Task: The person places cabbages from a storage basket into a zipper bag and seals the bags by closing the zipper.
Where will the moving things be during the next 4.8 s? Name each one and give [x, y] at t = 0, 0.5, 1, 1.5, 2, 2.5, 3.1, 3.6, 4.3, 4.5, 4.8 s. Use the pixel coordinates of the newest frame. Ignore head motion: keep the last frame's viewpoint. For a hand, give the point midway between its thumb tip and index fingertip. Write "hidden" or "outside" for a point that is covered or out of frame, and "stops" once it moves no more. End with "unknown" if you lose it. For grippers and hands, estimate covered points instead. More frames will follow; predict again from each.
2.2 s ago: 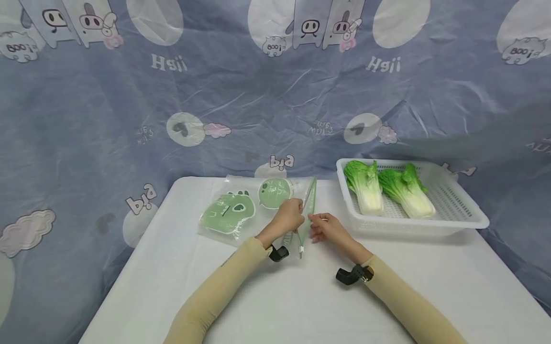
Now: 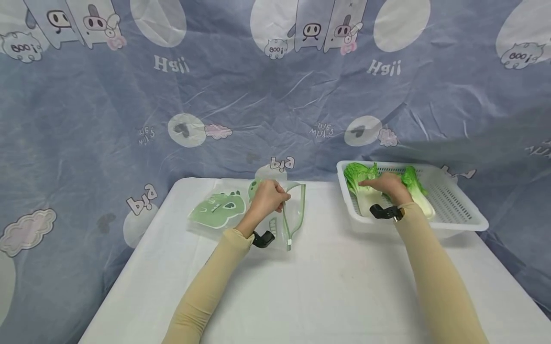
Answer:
clear zipper bag with green print: [245, 210] [245, 210] [246, 210] [246, 210] [245, 210] [250, 207] [260, 209] [267, 210] [271, 214] [269, 211] [261, 208]
napa cabbage: [363, 188] [363, 187] [366, 184] [379, 165] [380, 161] [334, 173] [301, 194] [300, 207] [304, 215] [301, 214] [297, 212]
left hand: [294, 197] [295, 198] [294, 196] [297, 194] [297, 191] [299, 186] [292, 178] [292, 181] [300, 183] stops
right hand: [379, 180] [374, 192] [378, 190] [388, 170] [384, 164] [335, 175] [302, 206] [303, 219] [339, 216] [328, 215] [313, 211]

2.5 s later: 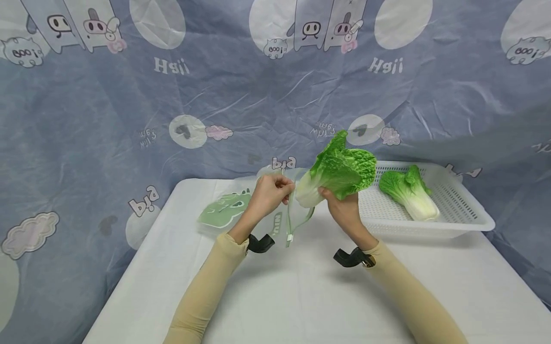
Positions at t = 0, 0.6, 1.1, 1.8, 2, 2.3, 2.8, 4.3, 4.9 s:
clear zipper bag with green print: [250, 208] [260, 210] [268, 211] [271, 215] [269, 212] [261, 209] [266, 209] [302, 191] [297, 188]
napa cabbage: [334, 173] [301, 195] [299, 208] [304, 216] [301, 215] [296, 213] [296, 209] [316, 172] [313, 160]
left hand: [300, 187] [292, 179] [292, 182] [299, 184] [299, 184] [298, 184] [294, 180] [290, 177] [274, 159]
right hand: [336, 175] [302, 207] [303, 220] [340, 217] [329, 215] [314, 211] [312, 203] [352, 165] [360, 150]

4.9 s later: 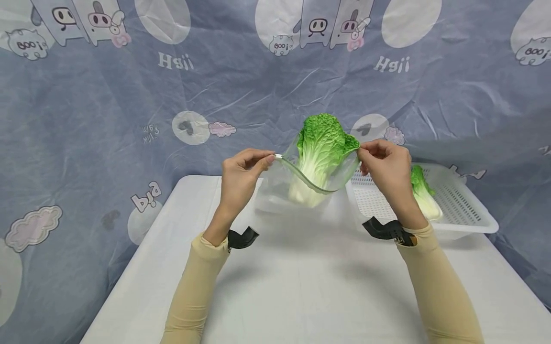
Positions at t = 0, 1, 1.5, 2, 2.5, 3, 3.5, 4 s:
clear zipper bag with green print: [301, 186] [297, 188] [297, 187] [297, 187] [297, 188] [298, 187] [260, 173] [267, 205]
napa cabbage: [320, 159] [308, 163] [309, 163] [310, 167] [306, 179] [307, 186] [263, 181] [263, 212]
left hand: [280, 157] [267, 148] [264, 146] [264, 147] [264, 146] [263, 144] [232, 120] [283, 171]
right hand: [366, 149] [351, 158] [354, 152] [362, 158] [361, 160] [357, 158] [324, 151] [326, 163]

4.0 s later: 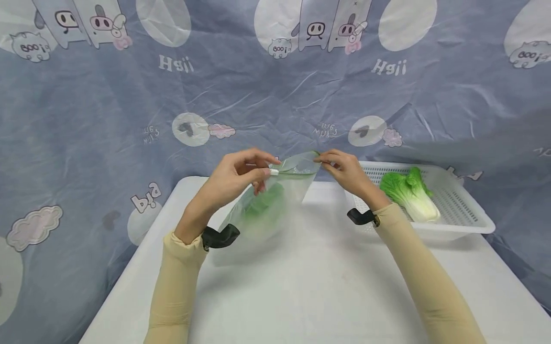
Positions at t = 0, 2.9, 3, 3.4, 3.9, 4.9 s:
clear zipper bag with green print: [265, 205] [291, 231] [291, 230] [290, 229] [288, 228] [279, 230]
napa cabbage: [262, 212] [285, 244] [286, 244] [285, 243] [283, 242] [271, 243]
napa cabbage: [412, 196] [398, 183] [400, 179] [406, 156] [378, 156] [311, 195]
left hand: [281, 171] [318, 201] [317, 199] [314, 195] [309, 188] [296, 175]
right hand: [324, 164] [410, 191] unknown

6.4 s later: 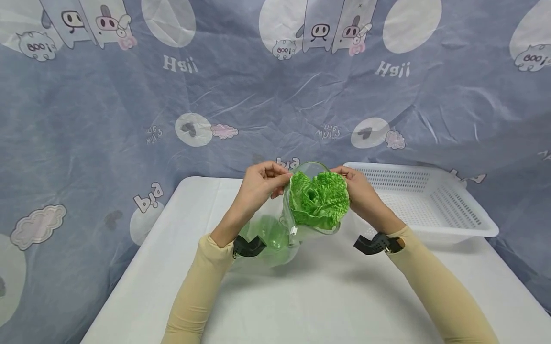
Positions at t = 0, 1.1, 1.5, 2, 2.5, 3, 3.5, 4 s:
clear zipper bag with green print: [284, 222] [302, 199] [302, 194] [296, 189] [296, 184] [294, 183] [291, 183] [285, 178]
napa cabbage: [267, 239] [285, 202] [283, 213] [278, 205] [279, 201] [276, 206] [273, 208] [265, 202]
napa cabbage: [316, 203] [334, 192] [323, 182] [313, 176] [313, 165] [313, 170] [308, 172] [302, 166]
left hand: [297, 177] [315, 228] [289, 178] [268, 155] [261, 139] [266, 131] [260, 126] [251, 118]
right hand: [333, 176] [363, 160] [371, 153] [364, 158] [373, 160] [369, 162] [366, 168] [364, 161]

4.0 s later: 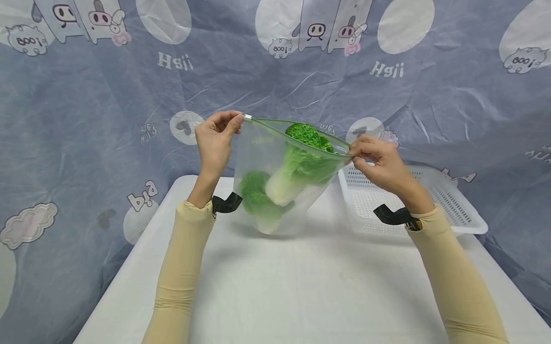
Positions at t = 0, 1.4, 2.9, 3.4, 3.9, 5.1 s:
clear zipper bag with green print: [282, 177] [296, 192] [303, 204] [304, 207] [304, 207] [297, 202]
napa cabbage: [262, 201] [270, 209] [275, 216] [280, 221] [278, 221] [272, 219]
napa cabbage: [299, 164] [318, 187] [327, 207] [328, 210] [326, 212] [322, 208]
left hand: [248, 116] [303, 144] [326, 165] [324, 170] [319, 170] [309, 164]
right hand: [359, 160] [374, 183] [327, 172] [325, 177] [331, 182] [343, 190]

